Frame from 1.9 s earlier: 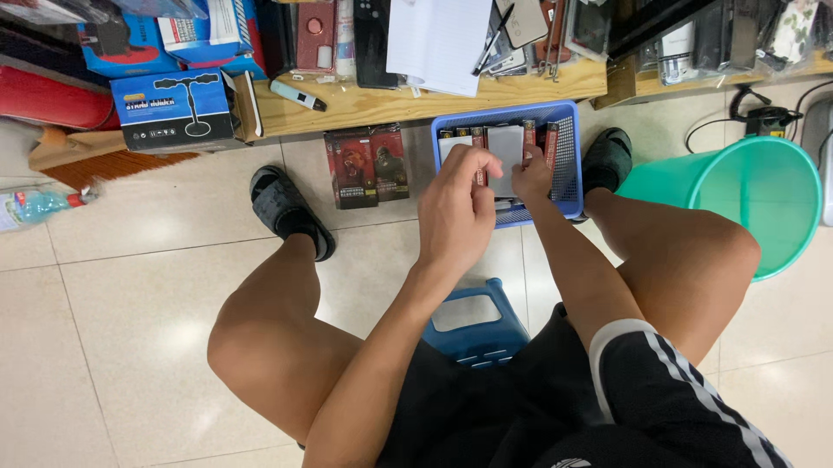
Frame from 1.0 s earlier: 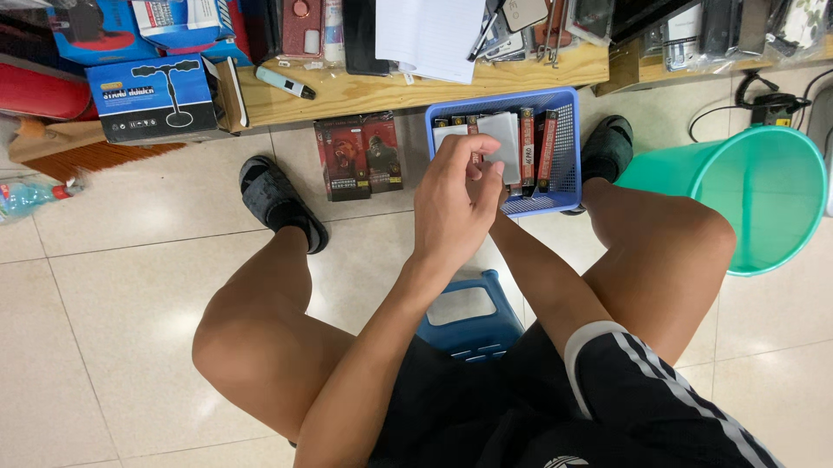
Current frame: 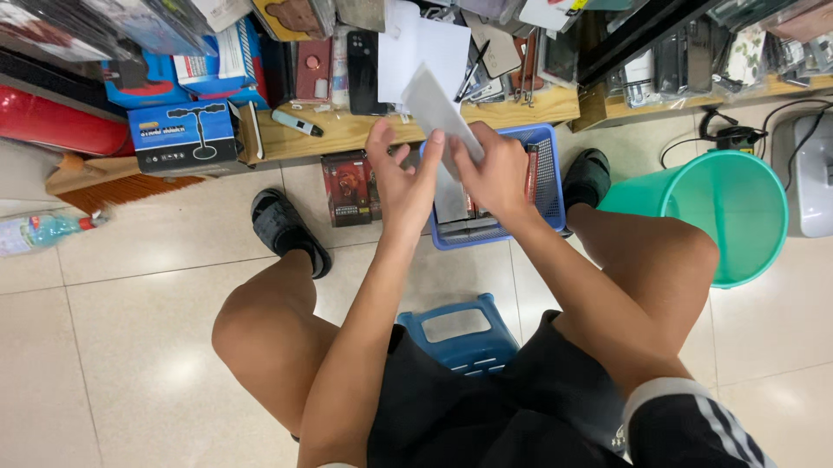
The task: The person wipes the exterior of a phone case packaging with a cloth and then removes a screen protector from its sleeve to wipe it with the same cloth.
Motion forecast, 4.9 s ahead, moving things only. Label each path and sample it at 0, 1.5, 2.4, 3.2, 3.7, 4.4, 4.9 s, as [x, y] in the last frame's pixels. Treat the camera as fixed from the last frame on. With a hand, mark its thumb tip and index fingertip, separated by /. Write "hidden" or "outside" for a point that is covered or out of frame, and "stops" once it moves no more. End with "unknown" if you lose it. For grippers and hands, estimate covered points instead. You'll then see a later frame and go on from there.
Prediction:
white paper sleeve: [440, 114] [549, 143] [503, 152] [506, 116] [507, 118] [500, 126] [521, 131]
black screen protector: hidden [504, 142] [587, 78] [495, 140] [496, 139] [492, 142] [506, 119]
left hand: [444, 141]/[387, 119] [477, 184]/[474, 119] [490, 177]/[423, 104] [466, 133]/[474, 119] [464, 134]/[473, 124] [459, 133]/[469, 121] [466, 134]/[477, 125]
right hand: [457, 142]/[464, 142] [522, 135]/[515, 144] [636, 78]/[555, 46] [524, 107]/[497, 101] [532, 106]/[503, 97] [524, 110]/[492, 101] [489, 136]/[490, 104]

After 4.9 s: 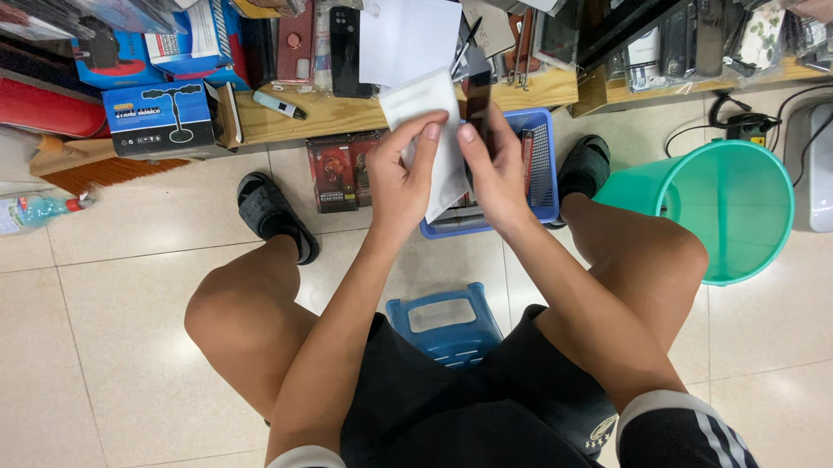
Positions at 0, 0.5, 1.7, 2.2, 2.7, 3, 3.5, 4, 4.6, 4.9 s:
white paper sleeve: [433, 143] [395, 128] [414, 129] [428, 140] [447, 139] [441, 142] [433, 147] stops
black screen protector: [478, 110] [499, 110] [477, 141] [532, 95] [565, 88] [557, 91] [542, 99] [538, 101] stops
left hand: [433, 127]/[446, 117] [399, 116]/[411, 100] [415, 117]/[400, 94] [424, 128]/[428, 137] [449, 143]/[446, 142] [450, 143]/[449, 139] stops
right hand: [458, 129]/[462, 94] [486, 113]/[470, 74] [524, 114]/[429, 120] [595, 84]/[501, 48] [607, 76]/[628, 22] [594, 75]/[608, 31] [578, 81]/[584, 37] [574, 82]/[579, 36] [548, 79]/[599, 40] [530, 81]/[616, 39]

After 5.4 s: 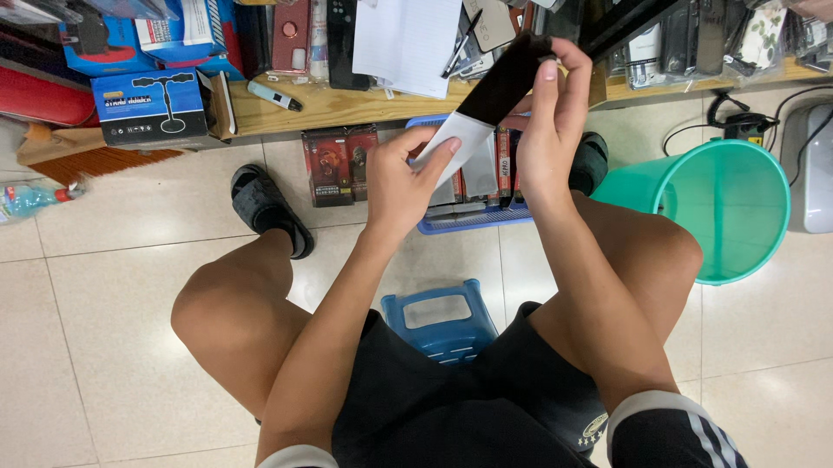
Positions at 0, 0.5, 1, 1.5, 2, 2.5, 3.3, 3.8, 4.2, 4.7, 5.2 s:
white paper sleeve: [449, 148] [423, 163] [423, 163] [419, 163] [403, 137] [478, 162] [468, 147] stops
black screen protector: [501, 86] [467, 97] [452, 108] hidden hidden hidden hidden hidden hidden hidden hidden
white paper sleeve with logo: [439, 177] [439, 177] [439, 177] [439, 177] [439, 177] [439, 177] [439, 177] [424, 161] [483, 147] [430, 126] [333, 221]
left hand: [453, 142]/[449, 142] [436, 135]/[432, 119] [439, 134]/[435, 115] [436, 131]/[433, 114] [401, 117]/[399, 96] [433, 139]/[424, 116] [435, 139]/[430, 118] [439, 141]/[432, 121] [443, 144]/[437, 124] [430, 141]/[404, 104] [386, 111]/[359, 101]
right hand: [549, 68]/[548, 50] [489, 93]/[495, 73] [485, 96]/[457, 97] [459, 120]/[456, 111] [442, 144]/[442, 142] [503, 172]/[504, 166] [446, 183]/[454, 183] [446, 181]/[454, 182] [460, 176]/[464, 181] [460, 132]/[459, 137] [408, 240]/[402, 199]

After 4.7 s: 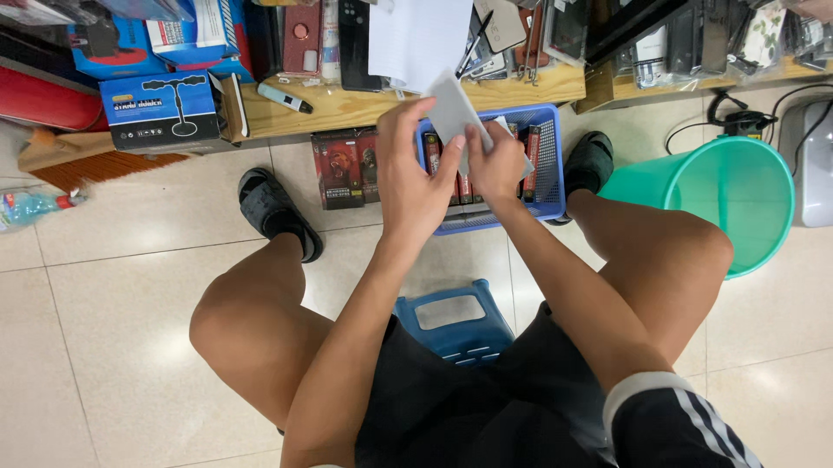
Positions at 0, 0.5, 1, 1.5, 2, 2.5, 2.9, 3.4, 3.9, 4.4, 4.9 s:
white paper sleeve with logo: [462, 120] [433, 218] [523, 157] [574, 160] [568, 156] [713, 171] [515, 151] [621, 99] [608, 96] [602, 101] [593, 104]
black screen protector: hidden hidden hidden hidden [527, 110] [577, 99] [626, 77] [519, 125] [511, 126] stops
left hand: [456, 136]/[431, 99] [415, 105]/[381, 97] [490, 154]/[424, 93] [483, 179]/[479, 104] [496, 178]/[475, 98] [532, 206]/[504, 115] [461, 131]/[419, 91] [474, 122]/[487, 100] [480, 127]/[482, 99] stops
right hand: [475, 129]/[473, 135] [437, 236]/[432, 194] [495, 159]/[498, 158] [508, 137]/[505, 144] [558, 93]/[552, 106] [587, 134]/[551, 59] [712, 61]/[631, 18] [569, 88]/[500, 94] [556, 86]/[505, 78] [556, 88]/[505, 76] [553, 86]/[499, 81]

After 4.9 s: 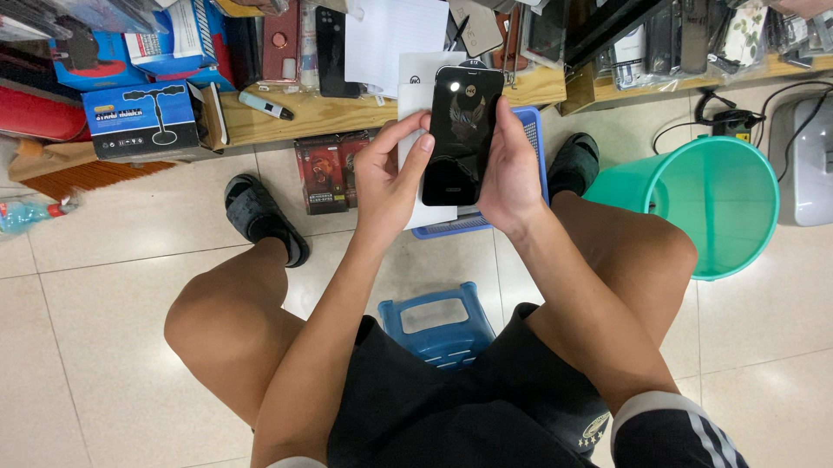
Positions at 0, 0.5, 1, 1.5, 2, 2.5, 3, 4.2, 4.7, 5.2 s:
white paper sleeve with logo: [422, 134] [420, 135] [400, 125] [418, 132] [406, 140] [378, 132] [396, 148] [426, 148] [440, 150] [441, 150]
black screen protector: [462, 137] [461, 138] [459, 134] [440, 127] [453, 151] [502, 119] [483, 138] [543, 92] [543, 88] [527, 100]
left hand: [432, 137]/[429, 112] [433, 137]/[430, 111] [410, 129]/[389, 97] [408, 136]/[397, 105] [428, 134]/[407, 123] [373, 112]/[370, 113] [372, 110]/[368, 98] [422, 137]/[425, 133] [444, 149]/[450, 140] [448, 152]/[450, 142]
right hand: [501, 96]/[454, 92] [497, 98]/[453, 94] [499, 99]/[430, 109] [415, 154]/[462, 88] [433, 155]/[436, 134] [521, 88]/[464, 85] [542, 97]/[434, 110] [585, 77]/[586, 22] [544, 80]/[601, 47] [511, 92]/[598, 45]

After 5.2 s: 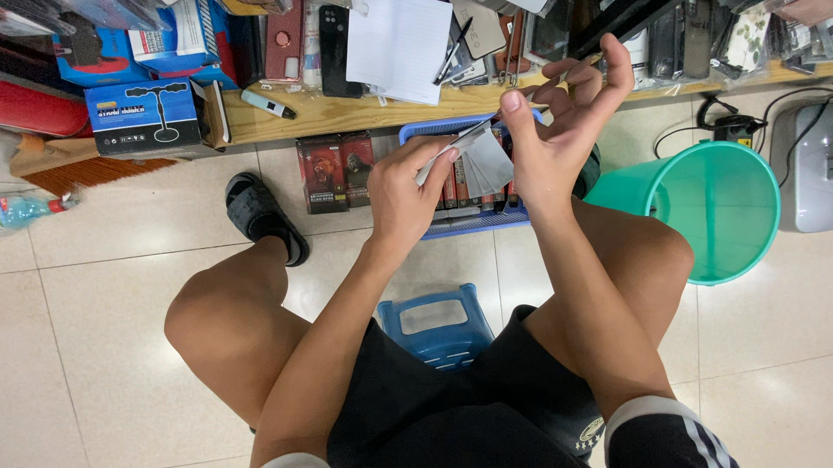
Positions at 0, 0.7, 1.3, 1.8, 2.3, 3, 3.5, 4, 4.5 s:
white paper sleeve with logo: [444, 148] [443, 180] [432, 178] [434, 166] [437, 173] [421, 150] [492, 172] [481, 154] [482, 154]
black screen protector: [531, 99] [462, 119] hidden hidden hidden hidden hidden hidden hidden
left hand: [451, 150]/[453, 140] [442, 144]/[442, 161] [428, 135]/[432, 118] [436, 141]/[437, 108] [440, 145]/[423, 100] [411, 130]/[394, 98] [447, 155]/[433, 124] [449, 159]/[435, 131] [451, 159]/[441, 132]
right hand: [516, 91]/[604, 45] [506, 96]/[479, 84] [449, 152]/[448, 129] [466, 157]/[483, 155] [465, 151]/[459, 132] [439, 157]/[439, 152] [504, 172]/[507, 164] [467, 178]/[506, 149] [470, 185]/[508, 167]

